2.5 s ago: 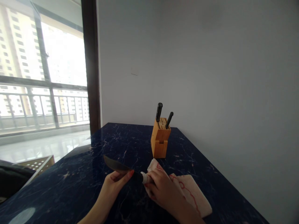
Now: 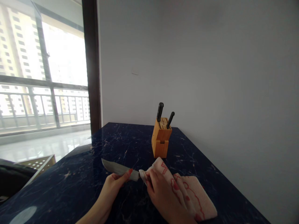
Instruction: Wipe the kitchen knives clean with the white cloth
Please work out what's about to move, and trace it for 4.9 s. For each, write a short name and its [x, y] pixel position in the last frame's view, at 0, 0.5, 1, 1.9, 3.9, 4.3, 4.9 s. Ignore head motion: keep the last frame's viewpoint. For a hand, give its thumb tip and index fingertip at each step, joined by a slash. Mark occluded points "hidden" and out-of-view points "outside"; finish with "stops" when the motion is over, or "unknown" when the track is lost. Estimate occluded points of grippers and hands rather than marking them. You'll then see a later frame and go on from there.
kitchen knife with black and silver handle: [130, 173] [128, 169] [129, 171] [129, 172] [126, 168] [127, 167] [171, 147]
white cloth with red pattern: [180, 189] [182, 189] [182, 189] [179, 189] [182, 191] [181, 191] [168, 187]
left hand: [132, 172]/[135, 175] [124, 166]/[125, 170] [127, 168]/[129, 171] [134, 173]/[135, 171] [123, 164]/[124, 167] [121, 162]/[122, 162] [124, 164]/[132, 169]
right hand: [152, 179]/[147, 178] [156, 172]/[154, 171] [156, 176]/[152, 175] [148, 177]/[147, 178] [153, 180]/[150, 176] [148, 179]/[150, 161] [186, 149]/[185, 148]

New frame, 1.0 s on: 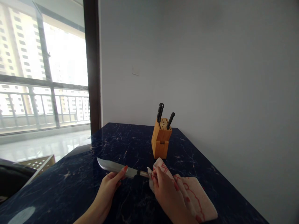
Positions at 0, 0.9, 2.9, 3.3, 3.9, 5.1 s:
kitchen knife with black and silver handle: [129, 172] [129, 173] [125, 169] [127, 167] [172, 147] [179, 117]
white cloth with red pattern: [182, 190] [179, 190] [182, 192] [181, 191] [168, 188] [168, 188]
left hand: [127, 168]/[129, 172] [134, 174]/[135, 172] [123, 164]/[124, 167] [121, 163]/[122, 163] [124, 164]/[132, 170] [129, 169]/[133, 177]
right hand: [156, 176]/[152, 176] [148, 178]/[147, 179] [153, 181]/[150, 176] [148, 180]/[150, 161] [186, 150]/[185, 148] [186, 102]/[188, 106]

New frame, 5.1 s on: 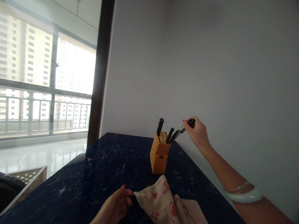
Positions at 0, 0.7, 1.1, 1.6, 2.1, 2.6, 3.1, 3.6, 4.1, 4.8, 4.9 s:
kitchen knife with black and silver handle: [178, 133] [172, 136] stops
white cloth with red pattern: [169, 204] [169, 204] [169, 204] [169, 204] [165, 202] [155, 183] [155, 178] [155, 180] [154, 182] [158, 182] [158, 182]
left hand: [128, 184]/[132, 194] [131, 185]/[135, 199] [133, 186]/[136, 201] [144, 208]/[143, 217] [143, 212]/[142, 219] [143, 210]/[141, 218] [142, 212]/[141, 219] [142, 214]/[142, 220] [143, 214]/[143, 220] [153, 173]/[156, 169] [154, 175]/[156, 170]
right hand: [184, 121]/[186, 125] [170, 165]/[169, 169] [173, 182]/[178, 195] [180, 190]/[179, 193] [170, 209]/[167, 215] [153, 184]/[152, 187] [153, 175]/[151, 177] [163, 184]/[160, 185] [178, 187]/[172, 187] [176, 193]/[169, 190] [176, 189]/[169, 188]

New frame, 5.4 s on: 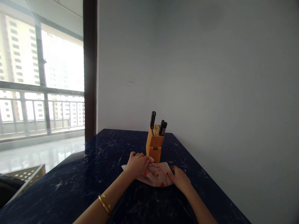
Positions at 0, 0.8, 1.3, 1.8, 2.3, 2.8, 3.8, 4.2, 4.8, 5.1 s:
white cloth with red pattern: [151, 174] [151, 161] [149, 163] [145, 185] [145, 186] [145, 186] [146, 183] [146, 183] [146, 182] [145, 180]
left hand: [148, 161]/[149, 161] [135, 156]/[136, 145] [130, 157]/[131, 147] unknown
right hand: [170, 173]/[171, 173] [174, 161]/[174, 161] [172, 164]/[173, 163] [173, 181]/[173, 178] [171, 178]/[174, 183] [169, 176]/[170, 174] [174, 176]/[174, 174] [176, 179]/[179, 180] [175, 175]/[175, 175] [171, 166]/[172, 165]

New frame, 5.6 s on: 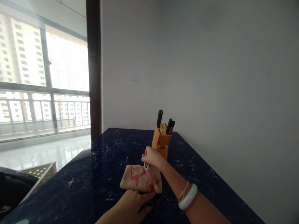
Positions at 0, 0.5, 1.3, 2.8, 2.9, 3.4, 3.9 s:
kitchen knife with black and silver handle: [172, 127] [172, 127] [172, 127] [172, 127] [172, 127] [178, 127] [185, 129]
white cloth with red pattern: [144, 178] [136, 178] [140, 177] [179, 171] stops
wooden knife block with knives: [161, 143] [161, 143] [161, 143] [161, 143] [161, 143] [165, 142] [171, 144]
left hand: [150, 210]/[158, 197] [151, 217]/[152, 209] [138, 171]/[135, 182] [133, 171]/[130, 185] [133, 172]/[130, 185] stops
right hand: [145, 160]/[145, 157] [124, 169]/[126, 162] [152, 172]/[157, 179] [155, 148]/[171, 140] [155, 148]/[171, 140] [162, 148]/[176, 138] [169, 149]/[184, 140]

